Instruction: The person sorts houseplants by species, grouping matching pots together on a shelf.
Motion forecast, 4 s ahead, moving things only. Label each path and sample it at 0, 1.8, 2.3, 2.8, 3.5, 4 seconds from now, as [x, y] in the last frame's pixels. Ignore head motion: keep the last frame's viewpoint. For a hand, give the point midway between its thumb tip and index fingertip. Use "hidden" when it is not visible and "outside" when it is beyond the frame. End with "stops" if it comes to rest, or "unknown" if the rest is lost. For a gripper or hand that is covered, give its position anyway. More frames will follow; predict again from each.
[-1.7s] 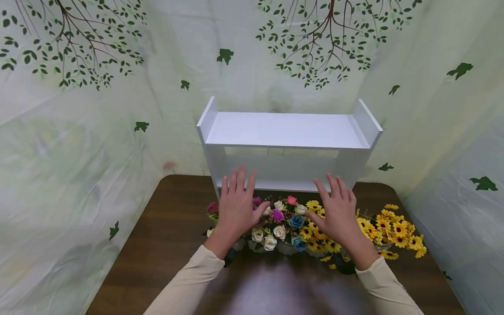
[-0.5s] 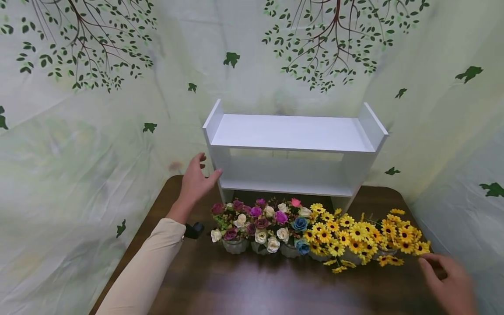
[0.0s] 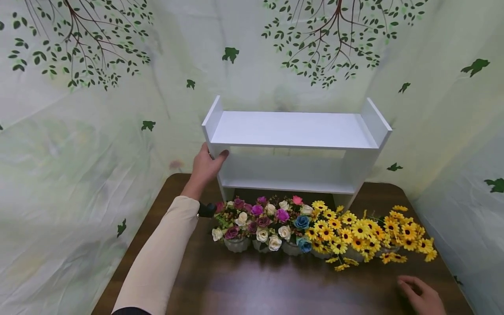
white pot of golden sunflowers: [404, 236] [414, 229] [420, 189] [428, 121] [323, 102] [274, 95]
right hand: [387, 277] [395, 228] unknown

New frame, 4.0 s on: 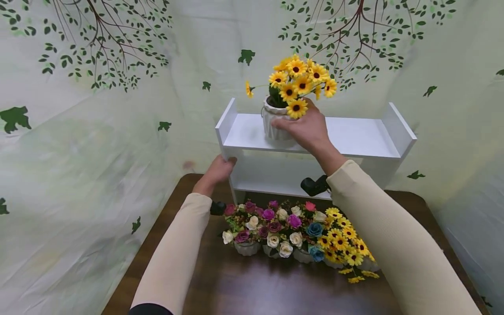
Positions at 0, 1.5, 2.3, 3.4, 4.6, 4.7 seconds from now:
white pot of golden sunflowers: [290, 99] [252, 104] stops
right hand: [277, 110] [247, 115] [354, 173] [401, 257] [361, 254] [363, 254]

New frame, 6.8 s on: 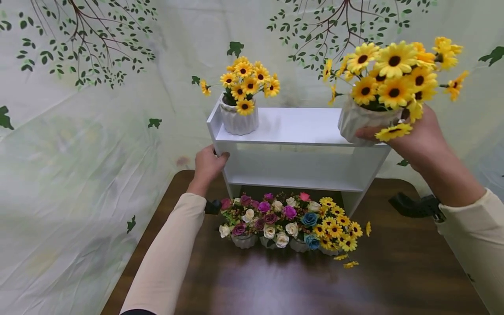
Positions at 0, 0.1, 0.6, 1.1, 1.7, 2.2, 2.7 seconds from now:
white pot of yellow sunflowers: [382, 94] [373, 87] [330, 76] [301, 85] [294, 91] stops
right hand: [359, 112] [351, 104] [310, 89] [287, 98] [282, 104] [297, 109] [367, 198]

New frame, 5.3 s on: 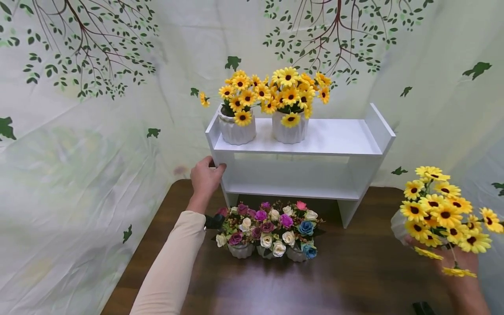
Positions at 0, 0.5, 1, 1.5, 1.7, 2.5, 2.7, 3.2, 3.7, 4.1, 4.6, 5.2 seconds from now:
white pot of yellow sunflowers: [433, 219] [415, 173] [396, 123] [376, 69] [364, 74] [350, 91] [347, 95] [344, 101] stops

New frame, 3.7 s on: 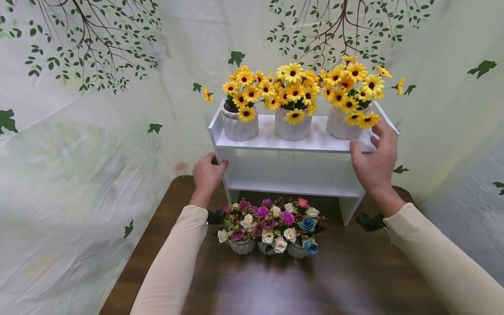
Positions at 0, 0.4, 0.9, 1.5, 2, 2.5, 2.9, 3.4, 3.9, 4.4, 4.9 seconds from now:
pot of blue and cream roses: [303, 228] [303, 228] [303, 228] [303, 228] [304, 228] [308, 222] [315, 192] [307, 182] [288, 168] [268, 167] [262, 166]
right hand: [350, 133] [332, 197] [317, 231] [300, 246] [291, 242] [300, 239] [306, 210] [301, 196] [278, 177] [263, 171] [256, 165]

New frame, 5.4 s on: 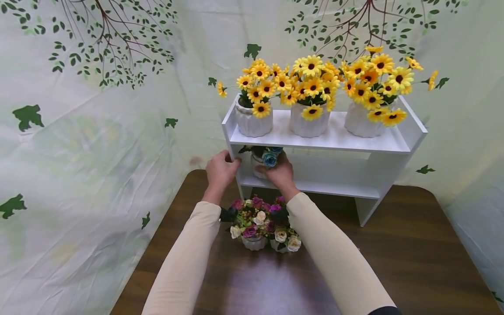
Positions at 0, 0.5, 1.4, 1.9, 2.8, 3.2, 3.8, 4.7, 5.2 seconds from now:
pot of magenta and cream roses: [283, 229] [283, 229] [283, 229] [283, 229] [287, 226] [290, 226] [337, 224] [355, 181] [343, 171]
right hand: [260, 157] [256, 160] [310, 219] [292, 239] [277, 238] [278, 238] [321, 234] [344, 192] [324, 179]

